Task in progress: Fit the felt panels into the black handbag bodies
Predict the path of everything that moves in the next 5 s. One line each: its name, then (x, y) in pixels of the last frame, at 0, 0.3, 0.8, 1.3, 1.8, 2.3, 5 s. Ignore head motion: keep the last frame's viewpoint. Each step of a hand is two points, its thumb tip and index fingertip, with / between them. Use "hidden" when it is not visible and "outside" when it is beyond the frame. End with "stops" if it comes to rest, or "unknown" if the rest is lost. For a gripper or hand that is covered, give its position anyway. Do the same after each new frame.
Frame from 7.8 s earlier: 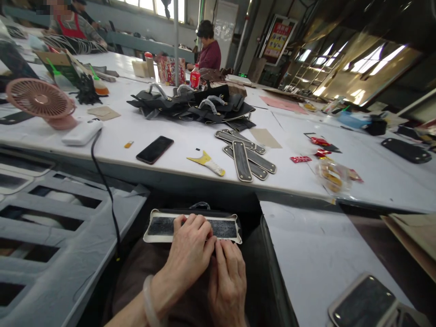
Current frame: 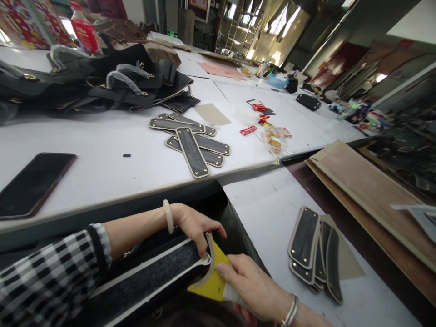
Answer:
black handbag body with white-edged felt panel: (146, 283) (147, 280) (147, 280) (153, 276) (152, 277) (139, 279) (143, 300)
yellow scraper with taped handle: (217, 280) (216, 278) (213, 279) (208, 278) (204, 277) (194, 272) hidden
left hand: (202, 272)/(226, 241) (204, 271)/(225, 240) (204, 267)/(226, 239) (202, 259)/(227, 237) (200, 258)/(228, 233) (206, 237)/(222, 217) (193, 239)/(189, 254)
right hand: (217, 263)/(221, 282) (217, 263)/(219, 282) (213, 261)/(215, 282) (207, 262)/(208, 285) (204, 260)/(204, 286) (197, 254)/(190, 280) unknown

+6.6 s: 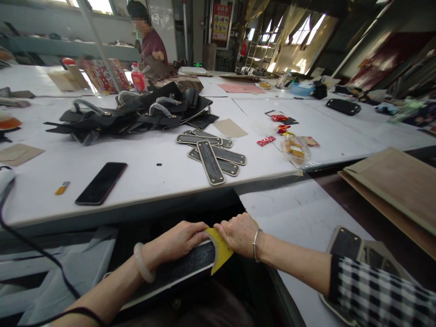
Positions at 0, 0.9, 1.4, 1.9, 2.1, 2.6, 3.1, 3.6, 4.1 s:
black handbag body with white-edged felt panel: (167, 272) (168, 271) (167, 269) (155, 283) (158, 277) (151, 277) (155, 277) (159, 281) (163, 274)
yellow scraper with taped handle: (223, 247) (242, 253) (224, 231) (169, 241) (143, 250) (121, 264) (128, 264) (137, 275) (156, 247)
left hand: (209, 233)/(213, 236) (206, 235)/(206, 245) (128, 236)/(146, 237) (87, 295)/(119, 274) (86, 293)/(108, 261) (90, 295)/(94, 269) (98, 292)/(104, 268) (75, 291)/(113, 269) (102, 276)/(120, 263)
right hand: (216, 225)/(226, 234) (236, 231)/(245, 254) (218, 220)/(228, 226) (157, 227)/(175, 230) (127, 237)/(149, 235) (92, 265)/(121, 247) (97, 268)/(125, 249) (111, 269)/(140, 256) (137, 236)/(165, 232)

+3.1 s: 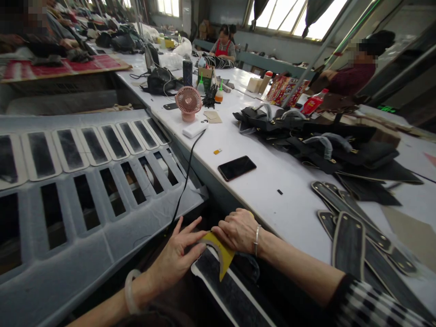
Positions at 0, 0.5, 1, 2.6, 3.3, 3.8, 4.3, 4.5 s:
black handbag body with white-edged felt panel: (232, 292) (234, 303) (236, 301) (249, 306) (249, 306) (249, 306) (247, 308) (247, 310)
yellow scraper with taped handle: (224, 251) (224, 269) (254, 276) (188, 289) (195, 282) (196, 286) (200, 287) (203, 287)
left hand: (207, 247)/(214, 233) (203, 232)/(216, 241) (217, 244)/(222, 244) unknown
right hand: (213, 229)/(226, 234) (218, 241)/(229, 254) (252, 249)/(265, 272) (194, 269)/(175, 271) (203, 262)/(179, 265) (202, 263)/(177, 265) (203, 262)/(176, 275) (204, 262)/(178, 279)

